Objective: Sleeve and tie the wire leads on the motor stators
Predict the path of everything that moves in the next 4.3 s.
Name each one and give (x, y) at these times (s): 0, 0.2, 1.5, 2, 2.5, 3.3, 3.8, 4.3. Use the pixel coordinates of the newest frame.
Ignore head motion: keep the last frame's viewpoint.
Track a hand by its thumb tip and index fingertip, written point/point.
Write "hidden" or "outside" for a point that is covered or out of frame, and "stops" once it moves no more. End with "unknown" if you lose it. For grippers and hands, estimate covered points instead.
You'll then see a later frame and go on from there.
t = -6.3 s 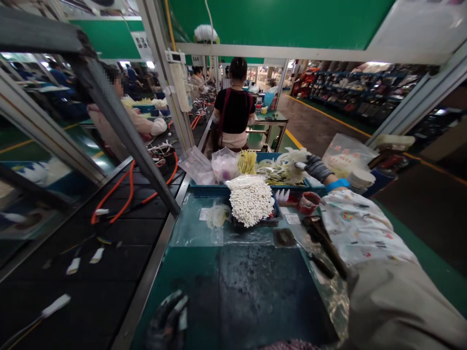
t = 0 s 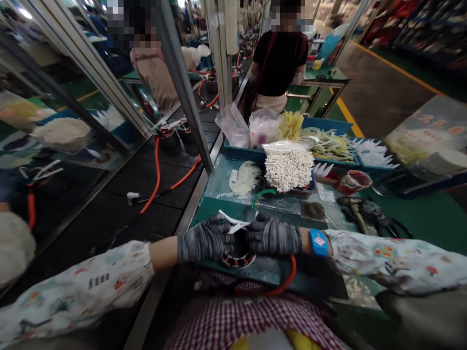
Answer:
pale curved insulation piece: hidden hidden hidden hidden hidden (230, 179) (251, 236) hidden
left hand: (230, 246)/(234, 249) (237, 255)/(225, 242) (265, 237)/(270, 221) (262, 246)/(265, 228) (239, 193)/(235, 187) (221, 182)/(223, 179) (236, 267)/(245, 258) (234, 263)/(241, 257)
right hand: (249, 245)/(247, 250) (261, 252)/(249, 254) (270, 267)/(263, 263) (282, 232)/(280, 227) (246, 255)/(244, 245) (270, 237)/(266, 237) unknown

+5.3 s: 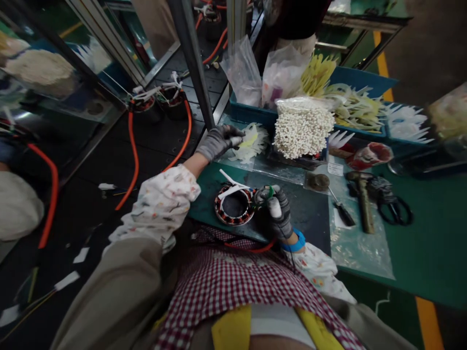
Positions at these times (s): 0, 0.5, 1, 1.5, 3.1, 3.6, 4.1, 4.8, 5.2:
motor stator with orange cable: (235, 204) (236, 204) (235, 206) (235, 205) (252, 223) (252, 220) (262, 221) (255, 208) (243, 198)
pale curved insulation piece: (244, 139) (240, 206) hidden hidden hidden hidden hidden hidden hidden
left hand: (239, 143)/(240, 139) (224, 211)/(234, 207) (237, 227)/(243, 218) (213, 203)/(213, 185) (247, 244)/(254, 215) (255, 234)/(242, 202) (260, 238)/(260, 204) (252, 223)/(249, 188) (240, 206)/(245, 201)
right hand: (268, 198)/(264, 195) (274, 197)/(269, 198) (263, 208)/(257, 206) (228, 219)/(225, 211) (253, 231)/(259, 205) (264, 227)/(266, 198) (266, 231)/(260, 222) unknown

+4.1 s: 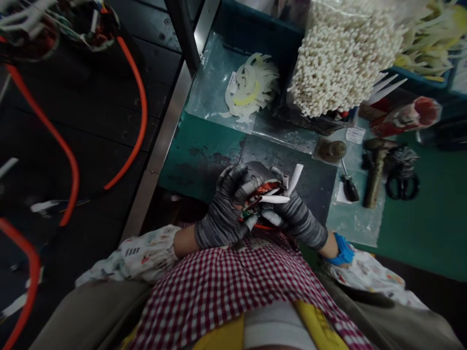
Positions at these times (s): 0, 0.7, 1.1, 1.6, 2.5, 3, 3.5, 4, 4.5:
motor stator with orange cable: (259, 197) (252, 183) (237, 171) (237, 171) (242, 171) (241, 172) (241, 174) (243, 171) (237, 168)
white cable tie: hidden hidden hidden hidden (259, 205) (254, 196) (249, 187) (255, 180) hidden
left hand: (255, 216)/(260, 181) (247, 200)/(245, 158) (233, 179)/(239, 173) (225, 196)/(243, 186) (247, 192)/(242, 185) (245, 194)/(245, 188) stops

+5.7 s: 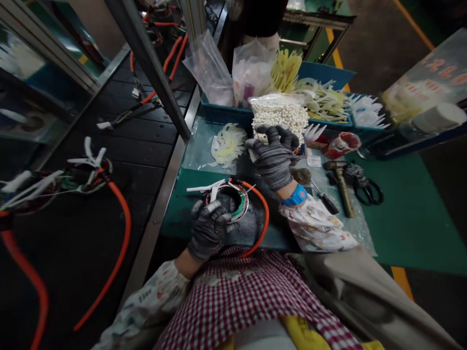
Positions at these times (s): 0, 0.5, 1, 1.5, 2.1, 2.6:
white cable tie: hidden (251, 213) (246, 232) (245, 230) (235, 218) (233, 223)
right hand: (248, 145)/(246, 144) (278, 206)/(275, 202) (259, 245)/(252, 255) (269, 239)/(256, 247) (247, 243)/(243, 240) (235, 202)/(228, 205)

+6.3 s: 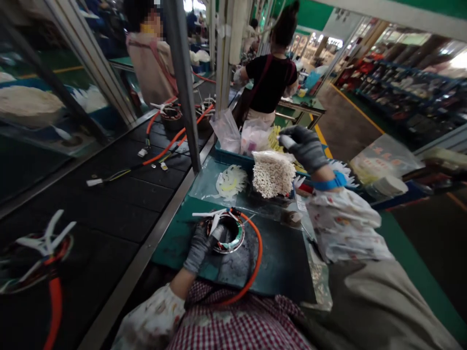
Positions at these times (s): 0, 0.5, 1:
white cable tie: (229, 249) (240, 252) hidden
right hand: (280, 140)/(278, 138) (213, 108)/(217, 103) (320, 187)/(315, 180)

